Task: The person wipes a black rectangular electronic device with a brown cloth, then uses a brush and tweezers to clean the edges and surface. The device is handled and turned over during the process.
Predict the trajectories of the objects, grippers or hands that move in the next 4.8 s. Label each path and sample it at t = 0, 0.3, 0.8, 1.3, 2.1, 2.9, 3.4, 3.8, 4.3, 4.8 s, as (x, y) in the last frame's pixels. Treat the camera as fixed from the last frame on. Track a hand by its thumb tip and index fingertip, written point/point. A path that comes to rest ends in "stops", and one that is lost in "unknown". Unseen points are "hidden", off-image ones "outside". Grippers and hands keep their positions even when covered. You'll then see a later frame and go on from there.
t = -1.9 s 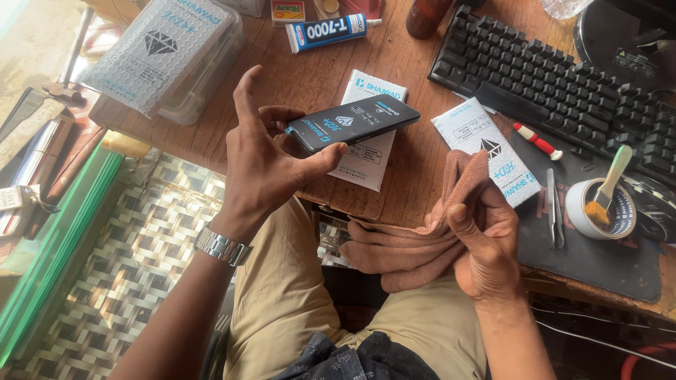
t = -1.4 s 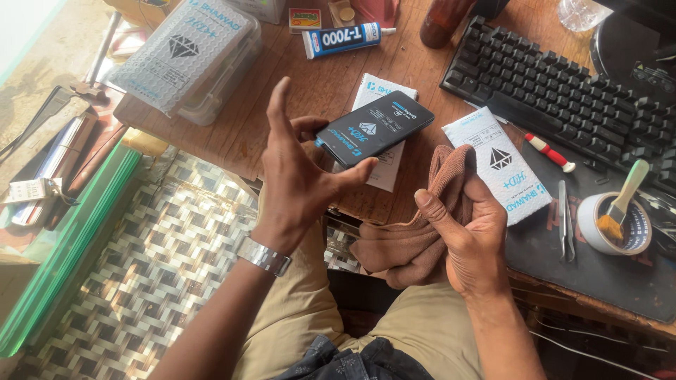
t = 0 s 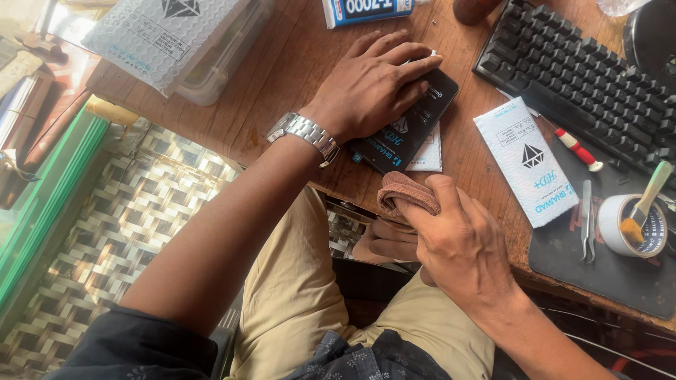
black phone with blue-printed screen film: (407, 119) (413, 121) (407, 119) (404, 118) (399, 121) (401, 125) (406, 128) (424, 136) (409, 126) (385, 117)
brown cloth: (399, 218) (393, 209) (397, 210) (384, 193) (366, 321) (421, 310) (450, 308) stops
white padded envelope with blue print: (425, 148) (425, 148) (425, 148) (425, 148) (425, 148) (425, 148) (425, 148) (425, 148) (425, 148) (404, 133)
left hand: (420, 87)/(437, 55) (429, 88)/(443, 58) (421, 85)/(438, 57) (416, 89)/(436, 60) (407, 87)/(422, 63) (390, 81)/(400, 61) (376, 100)/(367, 78) (404, 169)/(423, 97) (403, 167)/(392, 99) (373, 162)/(374, 88)
right hand: (422, 214)/(404, 200) (421, 205)/(399, 192) (422, 209)/(404, 197) (401, 197)/(386, 182) (429, 331)/(419, 309) (456, 326)/(455, 307) (505, 268)/(511, 252) (478, 174)/(482, 161) (472, 144)/(473, 107) (425, 166)/(444, 71)

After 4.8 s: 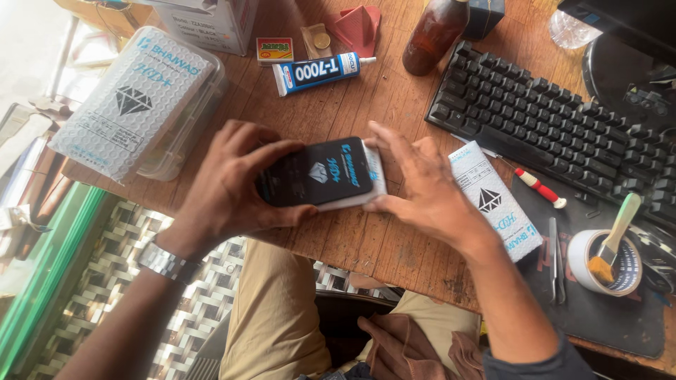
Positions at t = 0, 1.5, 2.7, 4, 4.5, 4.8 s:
black phone with blue-printed screen film: (314, 173) (354, 215) (354, 210) (361, 203) (369, 203) (375, 208)
white padded envelope with blue print: (336, 187) (384, 187) stops
left hand: (306, 219)/(299, 146) (364, 257)/(326, 197) (366, 249)/(330, 193) (376, 252)/(389, 188) (377, 251)/(391, 184) (378, 257)/(399, 192)
right hand: (363, 217)/(371, 121) (404, 205)/(410, 199) (390, 213)/(395, 198) (386, 218)/(392, 201) (403, 229)/(406, 211) (543, 244)/(551, 227)

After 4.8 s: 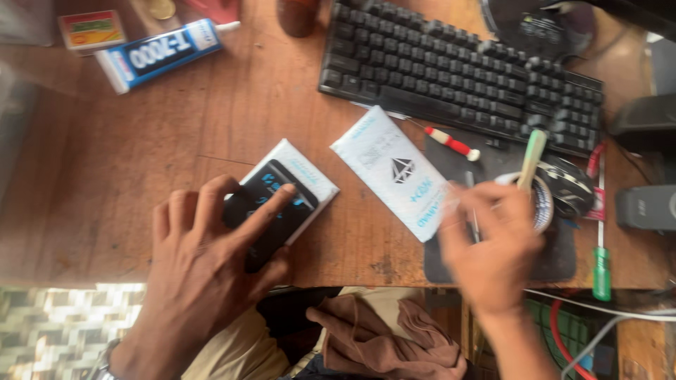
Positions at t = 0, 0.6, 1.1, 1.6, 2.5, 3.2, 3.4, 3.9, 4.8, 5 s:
black phone with blue-printed screen film: (266, 212) (267, 212) (254, 212) (246, 214) (249, 211) (249, 211) (250, 211) (251, 210) (251, 207) (246, 208)
small brush with pale green handle: (528, 171) (527, 170) (492, 138) (315, 125) (315, 146) (326, 165) (337, 127) (341, 123) (309, 146) (301, 144)
left hand: (285, 264)/(288, 188) (288, 264)/(288, 189) (276, 259)/(271, 188) (273, 262)/(270, 189) (279, 261)/(272, 192) (279, 259)/(272, 190) (278, 258)/(271, 191) (278, 259)/(271, 190) (277, 263)/(268, 185) (275, 259)/(268, 181)
right hand: (447, 206)/(451, 187) (517, 189)/(534, 174) (465, 165)/(464, 148) (279, 142)/(283, 138) (289, 164)/(290, 159) (305, 174)/(308, 184) (303, 145)/(304, 150) (308, 144)/(309, 148) (271, 153)/(270, 154) (278, 163)/(280, 164)

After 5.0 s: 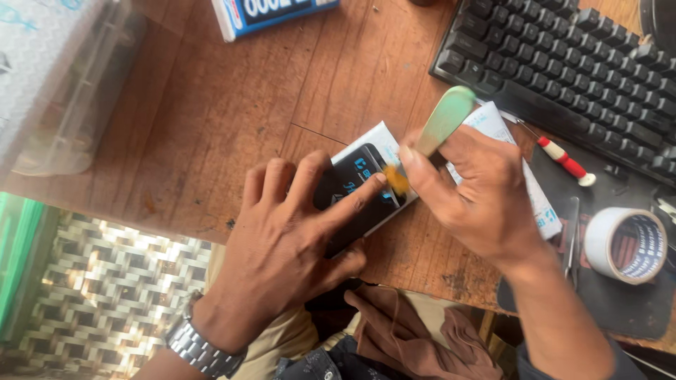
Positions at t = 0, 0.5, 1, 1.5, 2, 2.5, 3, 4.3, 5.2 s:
small brush with pale green handle: (431, 137) (456, 150) (561, 183) (512, 179) (494, 192) (503, 192) outside outside hidden
curved metal tweezers: (573, 240) (573, 240) (573, 240) (573, 240) (573, 240) (573, 240) (573, 240) hidden (477, 165)
left hand: (370, 258)/(389, 175) (373, 264)/(391, 179) (368, 276)/(401, 192) (347, 266)/(389, 206) (354, 269)/(400, 204) (347, 263)/(393, 207) (351, 262)/(395, 200) (353, 258)/(393, 196) (354, 265)/(395, 199)
right hand: (412, 159)/(407, 159) (437, 161)/(429, 163) (480, 198)/(484, 183) (456, 203)/(451, 171) (437, 215)/(427, 188) (435, 216)/(422, 194) outside unknown

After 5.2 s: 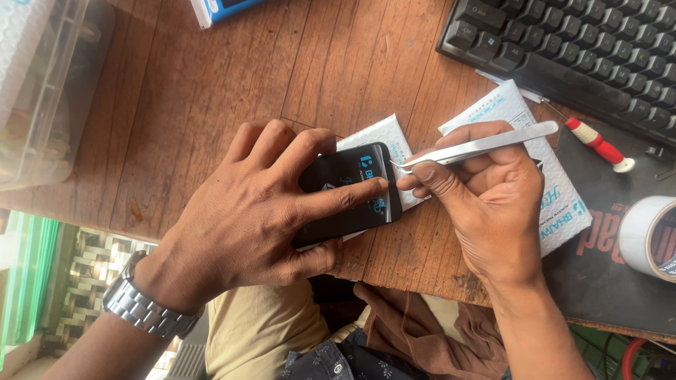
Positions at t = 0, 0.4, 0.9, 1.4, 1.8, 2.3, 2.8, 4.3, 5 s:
curved metal tweezers: (477, 146) (476, 147) (474, 147) (473, 146) (471, 146) (472, 148) (474, 153) (487, 154) (470, 198)
right hand: (424, 168)/(440, 146) (423, 166)/(439, 147) (421, 168)/(439, 147) (422, 166)/(441, 144) (421, 167)/(439, 144) (422, 170)/(438, 149) (422, 176)/(437, 157) (472, 163)/(477, 146) (439, 194)/(447, 174)

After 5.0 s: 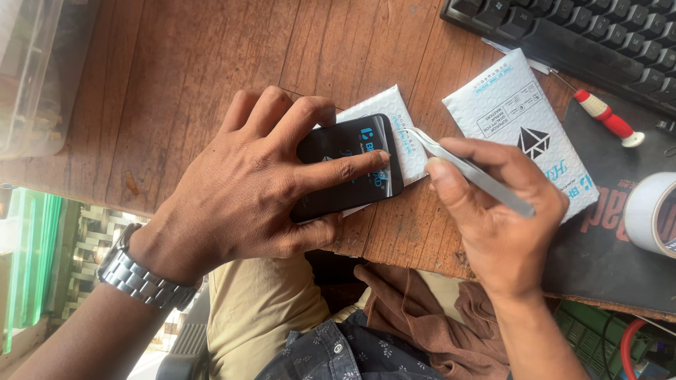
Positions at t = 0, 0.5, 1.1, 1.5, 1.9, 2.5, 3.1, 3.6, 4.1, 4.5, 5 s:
curved metal tweezers: (472, 173) (467, 182) (464, 183) (466, 186) (469, 192) (473, 205) (507, 191) (475, 178) (472, 175) (471, 175) (475, 180)
right hand: (440, 168)/(449, 147) (433, 175)/(446, 158) (432, 174)/(444, 158) (434, 176)/(444, 159) (435, 181)/(447, 164) (441, 193)/(449, 178) (470, 179)/(474, 166) (442, 170)/(449, 154) (439, 167)/(446, 151) (439, 167)/(445, 151) (441, 172)/(446, 158)

